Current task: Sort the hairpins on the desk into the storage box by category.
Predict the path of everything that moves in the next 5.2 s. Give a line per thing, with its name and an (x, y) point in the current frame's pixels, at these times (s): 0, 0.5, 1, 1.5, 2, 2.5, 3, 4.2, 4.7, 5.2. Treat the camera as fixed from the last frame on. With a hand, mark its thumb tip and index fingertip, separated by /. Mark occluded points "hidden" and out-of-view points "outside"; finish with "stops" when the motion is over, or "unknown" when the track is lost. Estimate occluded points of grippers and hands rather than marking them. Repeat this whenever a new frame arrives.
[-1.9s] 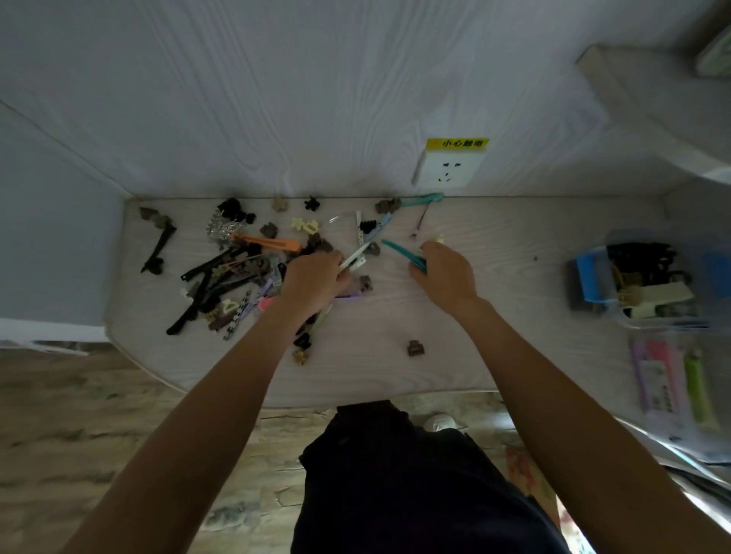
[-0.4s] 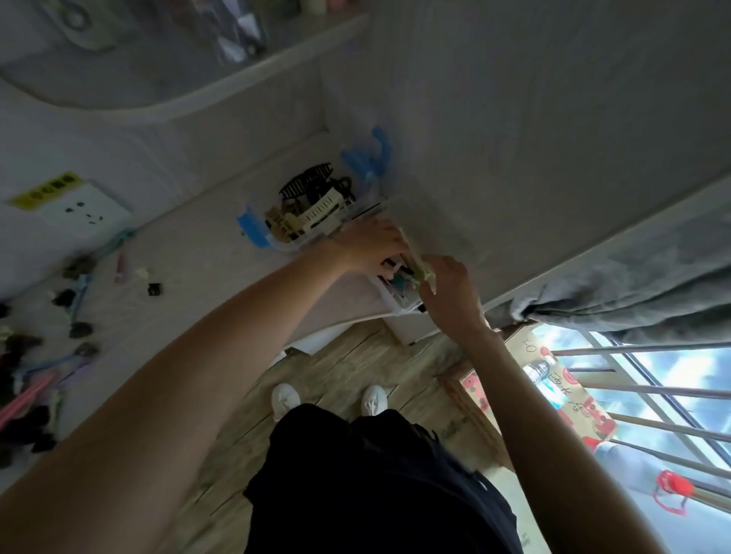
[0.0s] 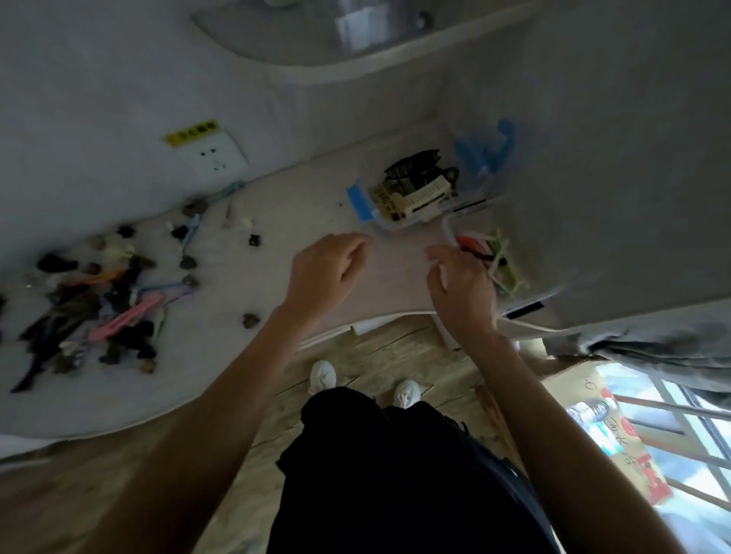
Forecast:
pink long hair clip: (128, 316) (149, 313) (132, 282) (158, 290) (179, 299) (162, 283) (198, 306) (203, 277) (420, 228) (493, 269)
thin purple hairpin: (176, 298) (176, 298) (180, 288) (157, 290) hidden hidden hidden hidden hidden hidden
light blue hair clip: (191, 232) (191, 232) (191, 232) (191, 232) (175, 246) (184, 246) (221, 201) (323, 213) hidden hidden
turquoise long hair clip: (225, 191) (225, 191) (225, 191) (225, 191) (225, 191) (225, 191) (223, 195) (333, 208) hidden hidden
left hand: (363, 247)/(368, 242) (130, 325)/(115, 312) (92, 301)/(91, 296) (128, 312)/(109, 301) (138, 304)/(125, 290) (111, 290)/(107, 283) (159, 312)/(155, 304) (196, 273)/(209, 287) (421, 232)/(420, 228) (484, 249)/(503, 241)
right hand: (437, 262)/(429, 248) (207, 296)/(194, 286) (201, 289)/(196, 282) (171, 291)/(167, 286) (186, 239)/(177, 236) (195, 242)/(187, 235) (212, 202)/(224, 196) (316, 226)/(332, 238) (467, 257)/(486, 272) (513, 291)/(511, 285)

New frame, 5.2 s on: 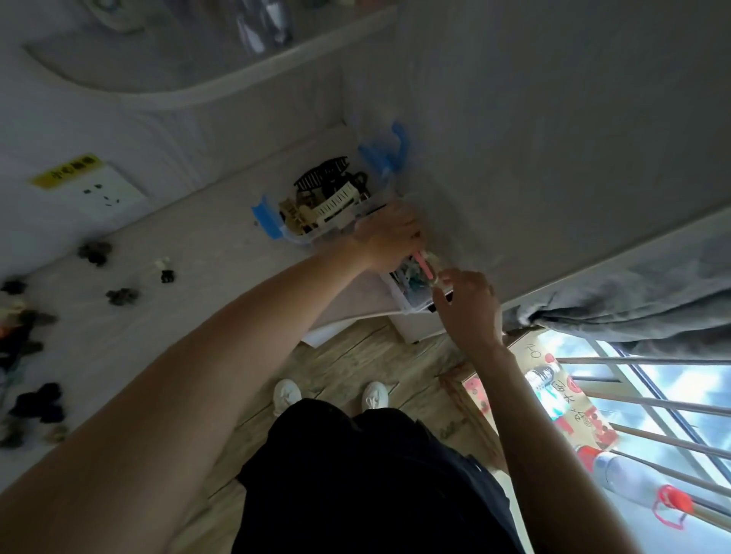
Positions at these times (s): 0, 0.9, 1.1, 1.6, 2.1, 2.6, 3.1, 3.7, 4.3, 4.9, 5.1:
orange long hair clip: outside outside outside outside (92, 286) (134, 288) (130, 265) stops
lilac and white long hairpins: outside outside outside outside (78, 361) (84, 367) (84, 367) (84, 367) (84, 367) (164, 317) (162, 319)
silver claw clip: outside outside outside outside (67, 283) stops
left hand: (408, 249)/(426, 238) (22, 433)/outside outside outside (46, 315)/(51, 293) outside (2, 345)/(20, 322) (74, 371)/(70, 353) (59, 345)/(60, 334) (138, 341)/(137, 342) (143, 336)/(140, 331)
right hand: (438, 286)/(437, 280) (156, 374)/(154, 327) (119, 377)/(150, 328) (110, 296)/(138, 262) (94, 282)/(125, 261) (34, 301)/(55, 274) (31, 467)/(15, 461) (116, 327)/(117, 316) (199, 292)/(204, 293) (206, 317)/(188, 308) (201, 332)/(187, 321)

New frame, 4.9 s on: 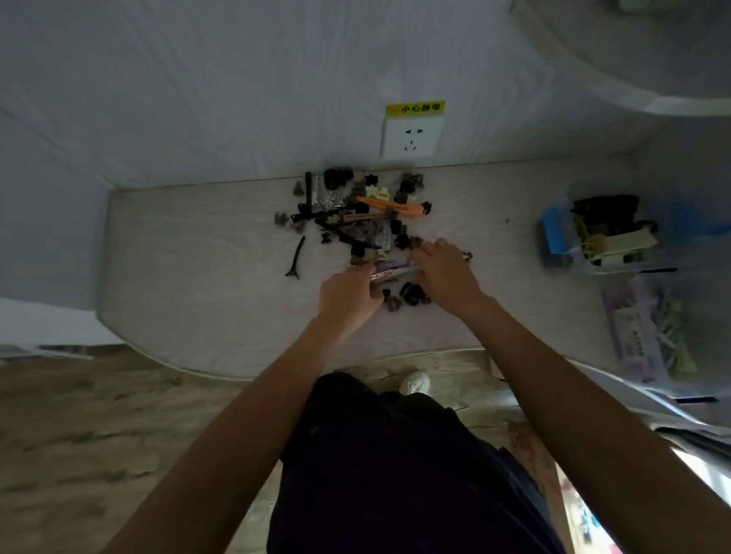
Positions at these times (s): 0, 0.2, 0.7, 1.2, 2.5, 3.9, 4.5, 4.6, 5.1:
orange long hair clip: (391, 206) (391, 206) (391, 206) (391, 206) (379, 202) (410, 211) (532, 248) (593, 281) (664, 348)
lilac and white long hairpins: (399, 270) (394, 270) (383, 268) (407, 228) (392, 200) (412, 191) (568, 224) (651, 257) (713, 313)
bunch of black and pale hairpins: hidden hidden hidden (300, 238) (375, 263) (356, 259) (362, 219) (430, 223) (643, 281)
left hand: (379, 283)/(372, 282) (381, 280)/(373, 272) (370, 283)/(364, 275) (299, 249)/(298, 254) (375, 269)/(361, 249) (344, 256)/(336, 250) (383, 224)/(391, 235) (452, 236)/(458, 251) (697, 312)/(689, 320)
right hand: (433, 288)/(422, 272) (421, 298)/(417, 283) (407, 281)/(402, 267) (419, 239)/(417, 233) (397, 202)/(398, 182) (405, 201)/(423, 200) (541, 231)/(532, 256) (616, 258)/(606, 282) (699, 317)/(691, 314)

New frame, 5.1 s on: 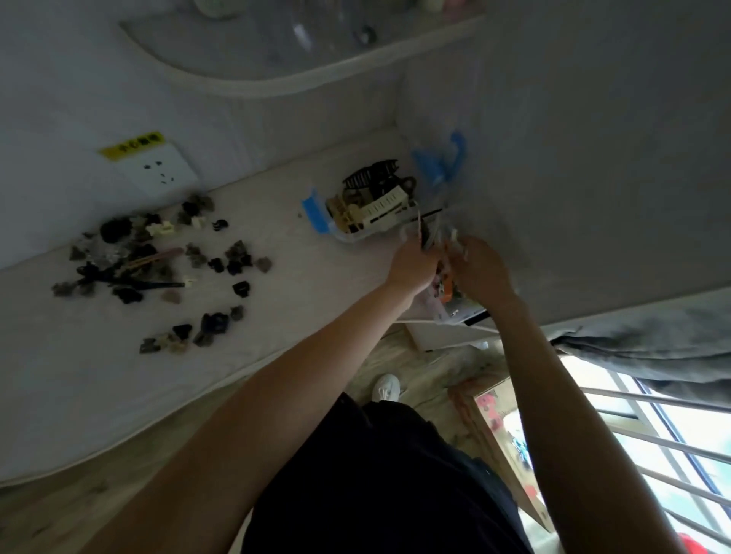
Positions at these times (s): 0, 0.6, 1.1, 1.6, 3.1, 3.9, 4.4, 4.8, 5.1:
bunch of black and pale hairpins: (424, 231) (438, 254) (441, 256) (441, 256) hidden hidden hidden hidden hidden
bunch of black long hair clips: (137, 282) (137, 282) (137, 282) (161, 284) (66, 258) (77, 287) (114, 308) (46, 259) (85, 242)
tan long hair clip: (153, 259) (153, 259) (153, 259) (157, 261) (155, 293) (143, 278) (137, 270) (145, 251) (170, 245)
left hand: (440, 245)/(442, 254) (426, 243)/(443, 248) (159, 305)/(160, 285) (149, 288)/(150, 285) (70, 269)/(58, 259) (63, 290)/(59, 280) (102, 336)/(89, 331) (38, 270)/(45, 277) (80, 240)/(85, 255)
right hand: (451, 248)/(455, 247) (466, 243)/(458, 234) (238, 276)/(230, 268) (155, 261)/(151, 251) (132, 271)/(143, 268) (117, 245)/(121, 240) (138, 261)/(145, 258) (143, 257)/(153, 254) (166, 257)/(171, 250)

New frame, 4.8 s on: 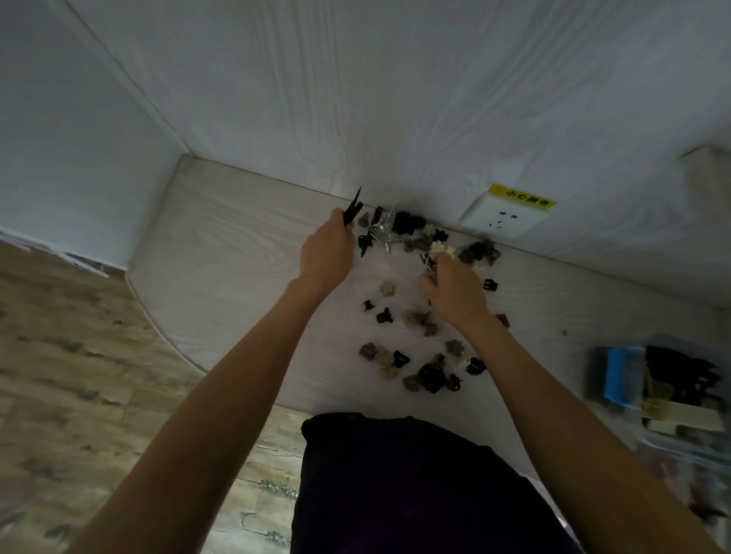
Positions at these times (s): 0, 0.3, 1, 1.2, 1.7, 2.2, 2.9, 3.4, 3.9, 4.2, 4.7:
bunch of black long hair clips: (352, 209) (381, 210) (392, 247) (388, 245) (456, 300) (693, 509) (714, 551) (715, 540) stops
tan long hair clip: (429, 266) (451, 274) (466, 290) (475, 298) (565, 339) outside hidden hidden hidden hidden hidden
silver claw clip: (382, 227) (394, 229) (409, 259) (405, 268) stops
handful of small dark claw clips: (413, 368) (413, 368) (413, 368) (413, 368) (413, 368) (413, 368) (413, 368) (426, 369) (438, 371) (443, 363) (467, 359)
left hand: (347, 221)/(340, 224) (387, 213)/(372, 221) (387, 249)/(378, 246) (381, 248)/(368, 247) (460, 310)/(447, 320) (693, 527)/(668, 502) outside (499, 405)/(497, 383) (438, 398)/(418, 332) (439, 382)/(430, 344) (460, 375)/(458, 351)
right hand: (424, 270)/(436, 277) (439, 283)/(450, 282) (460, 294)/(464, 292) (466, 296)/(469, 299) (552, 334)/(538, 337) (722, 551)/(730, 535) outside (564, 465)/(567, 428) (450, 407)/(490, 338) (439, 384)/(466, 349) (456, 372)/(469, 341)

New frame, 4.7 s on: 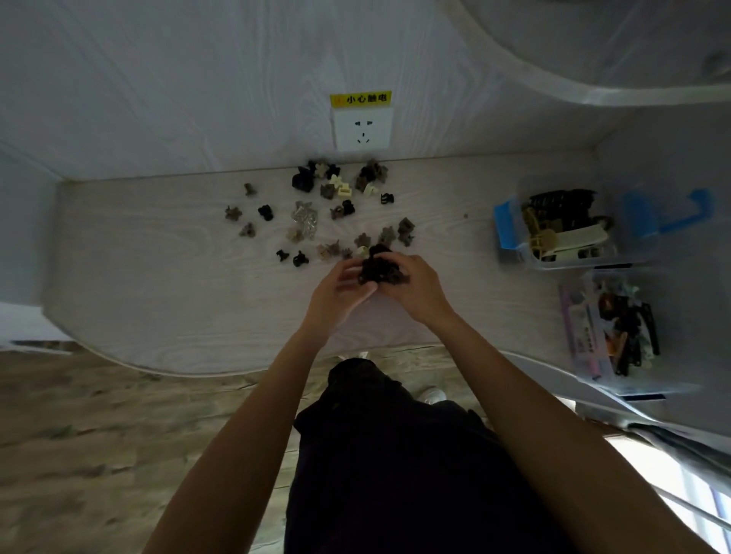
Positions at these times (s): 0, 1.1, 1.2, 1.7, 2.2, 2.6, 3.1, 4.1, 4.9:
handful of small dark claw clips: (380, 270) (575, 214) hidden hidden hidden hidden hidden hidden hidden
handful of small dark claw clips: (356, 243) (356, 243) (356, 243) (356, 243) (372, 264) (375, 256) (505, 215) (572, 225) (572, 225)
few small brown claw clips: hidden hidden hidden hidden hidden hidden (382, 242) (382, 242) (364, 230)
left hand: (376, 283)/(367, 264) (520, 194)/(525, 190) (472, 201)/(475, 200) (330, 270)/(302, 226) (374, 290)/(358, 233) (383, 282)/(372, 242) (498, 225)/(504, 202) (360, 256)/(358, 235) (315, 236)/(297, 207)
right hand: (373, 283)/(377, 254) (580, 214)/(575, 203) (530, 228)/(523, 221) (387, 279)/(405, 201) (374, 284)/(384, 250) (370, 272)/(381, 243) (500, 231)/(515, 203) (439, 284)/(460, 241) (356, 246)/(367, 236)

